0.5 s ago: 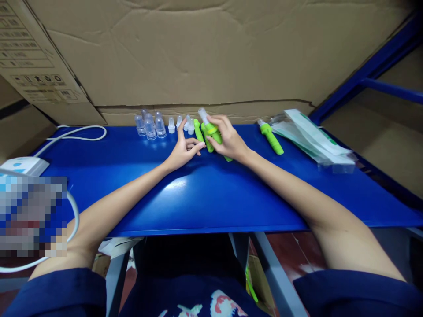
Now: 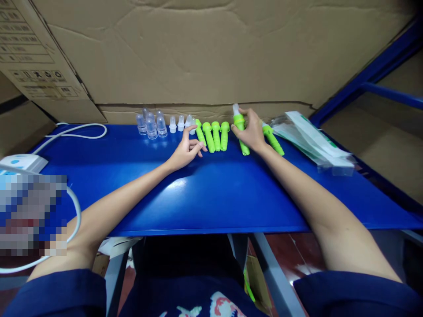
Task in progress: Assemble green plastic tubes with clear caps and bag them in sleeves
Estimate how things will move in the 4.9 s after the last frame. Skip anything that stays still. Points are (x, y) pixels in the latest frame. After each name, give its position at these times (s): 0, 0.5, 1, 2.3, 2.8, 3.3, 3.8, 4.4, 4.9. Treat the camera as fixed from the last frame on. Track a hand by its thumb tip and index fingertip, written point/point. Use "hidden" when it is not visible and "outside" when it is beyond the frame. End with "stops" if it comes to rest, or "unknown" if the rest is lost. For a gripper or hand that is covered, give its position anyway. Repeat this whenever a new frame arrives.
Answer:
green plastic tube with translucent tip: (241, 129) (248, 135) (253, 138) (255, 138) stops
left hand: (206, 145)/(199, 129) (204, 146)/(202, 135) (204, 146)/(204, 138) (204, 147)/(205, 142) (203, 148)/(205, 143) (196, 144)/(201, 140) (191, 138)/(196, 127) (193, 130)/(199, 122) (192, 138)/(196, 134)
right hand: (232, 126)/(236, 113) (240, 128)/(249, 122) (246, 130)/(255, 125) (245, 131)/(252, 123) (238, 127)/(247, 116) (225, 128)/(221, 131) (222, 132)/(221, 123) (222, 131)/(219, 128) (222, 131)/(219, 128)

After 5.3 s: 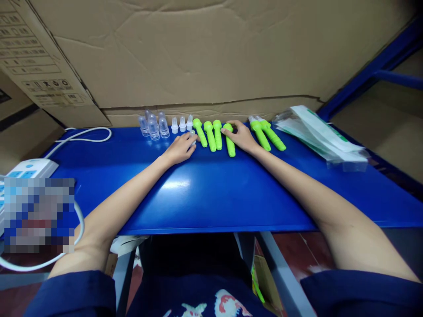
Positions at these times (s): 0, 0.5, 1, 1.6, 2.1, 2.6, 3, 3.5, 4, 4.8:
green plastic tube: (229, 140) (229, 135) (221, 141) (215, 151) stops
left hand: (194, 146)/(199, 141) (194, 146)/(196, 122) (200, 131)/(188, 119) (197, 132)/(185, 122) (199, 133)/(187, 119) (198, 133)/(187, 118) (199, 134)/(187, 119) (198, 133)/(183, 119) (198, 132)/(185, 120) (198, 132)/(187, 121)
right hand: (221, 130)/(224, 124) (222, 123)/(223, 109) (211, 131)/(208, 118) (201, 149)/(194, 134) (201, 148)/(199, 133) (201, 149)/(198, 135) (201, 148)/(198, 135) (201, 147)/(197, 136) (201, 148)/(197, 137) (200, 149)/(195, 139)

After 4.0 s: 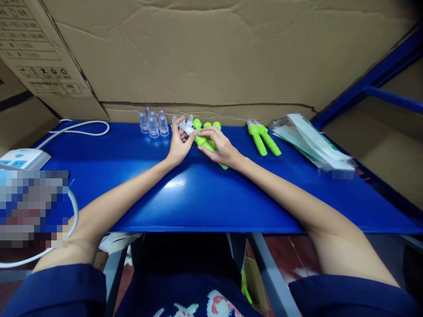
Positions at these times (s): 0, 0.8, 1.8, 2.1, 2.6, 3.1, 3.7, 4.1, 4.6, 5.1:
left hand: (198, 131)/(186, 119) (199, 132)/(188, 120) (200, 132)/(191, 125) (199, 133)/(192, 125) (199, 131)/(193, 124) (199, 130)/(194, 123) (200, 133)/(196, 124) (200, 133)/(196, 123) (198, 133)/(190, 124) (195, 128)/(191, 125)
right hand: (200, 148)/(197, 137) (199, 149)/(195, 138) (199, 148)/(196, 139) (199, 148)/(195, 138) (199, 148)/(197, 138) (200, 147)/(198, 137) (200, 146)/(198, 139) (201, 146)/(199, 138) (201, 146)/(200, 137) (201, 148)/(197, 128)

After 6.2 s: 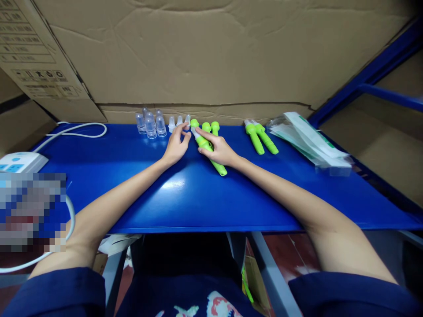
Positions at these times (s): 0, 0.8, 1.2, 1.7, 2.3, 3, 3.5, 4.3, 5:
green plastic tube: (211, 155) (211, 155) (211, 155) (210, 155) (209, 157) (207, 151) (208, 139) (209, 143) (203, 130)
small translucent white tip: (195, 132) (194, 132) (193, 133) (192, 134) (191, 138) (188, 132) (187, 138) (191, 142) (179, 132)
clear plastic cap: (161, 125) (162, 125) (177, 130) (175, 129) (185, 132) (186, 129) (183, 137) (188, 140) (175, 132)
left hand: (191, 130)/(189, 123) (173, 125)/(169, 120) (183, 139)/(179, 124) (176, 118)/(168, 119) (193, 131)/(184, 126) (191, 130)/(181, 121) (194, 143)/(181, 135) (200, 148)/(194, 133) (187, 129)/(179, 135)
right hand: (200, 150)/(190, 129) (199, 150)/(190, 129) (199, 150)/(189, 130) (198, 152)/(189, 131) (196, 153)/(194, 125) (192, 147)/(200, 142) (202, 144)/(201, 131) (207, 141)/(205, 144) (214, 133)/(210, 127)

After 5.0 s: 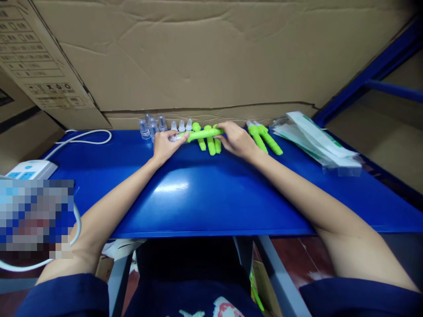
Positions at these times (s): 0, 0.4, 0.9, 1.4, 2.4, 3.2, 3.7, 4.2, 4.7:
green plastic tube: (205, 134) (205, 138) (205, 141) (206, 142) (207, 147) (210, 144) (213, 145) (214, 145) (216, 143)
small translucent white tip: (182, 137) (182, 139) (183, 142) (185, 144) (192, 147) (193, 142) (196, 142) (199, 140) (202, 134)
clear plastic cap: (178, 137) (179, 139) (181, 143) (183, 144) (190, 147) (189, 142) (191, 142) (193, 140) (183, 129)
left hand: (190, 133)/(182, 139) (191, 139)/(183, 139) (195, 150)/(185, 138) (196, 148)/(182, 150) (201, 152)/(192, 143) (200, 151)/(195, 130) (198, 140)/(195, 134) (199, 140)/(194, 131) (181, 122)/(176, 122)
right hand: (216, 136)/(212, 130) (216, 141)/(211, 135) (216, 131)/(223, 144) (204, 148)/(211, 139) (201, 151)/(196, 140) (202, 149)/(205, 137) (208, 148)/(207, 138) (208, 148)/(204, 133) (211, 144)/(206, 130)

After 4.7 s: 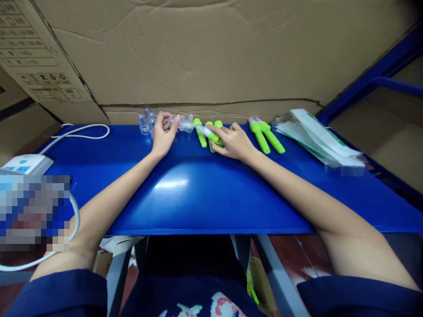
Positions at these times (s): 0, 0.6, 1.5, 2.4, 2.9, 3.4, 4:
green plastic tube: (217, 139) (236, 135) (246, 139) (249, 136) (251, 133) stops
green plastic tube: (219, 129) (219, 129) (219, 129) (226, 132) (233, 135) (229, 128) (210, 132)
small translucent white tip: (203, 130) (224, 114) (240, 122) stops
small translucent white tip: (190, 120) (190, 120) (190, 120) (191, 122) (190, 122) (181, 116) (185, 125)
clear plastic cap: (183, 125) (166, 130) (161, 128) stops
left hand: (181, 117)/(176, 117) (174, 125)/(171, 120) (177, 128)/(175, 120) (187, 119)/(190, 116) (188, 123)/(189, 120) (178, 107)/(174, 111) (182, 118)/(180, 123)
right hand: (212, 141)/(207, 126) (225, 129)/(227, 116) (238, 129)/(245, 127) (225, 133)/(217, 132) (226, 133)/(221, 131) (221, 132)/(216, 124) (211, 138)/(204, 128)

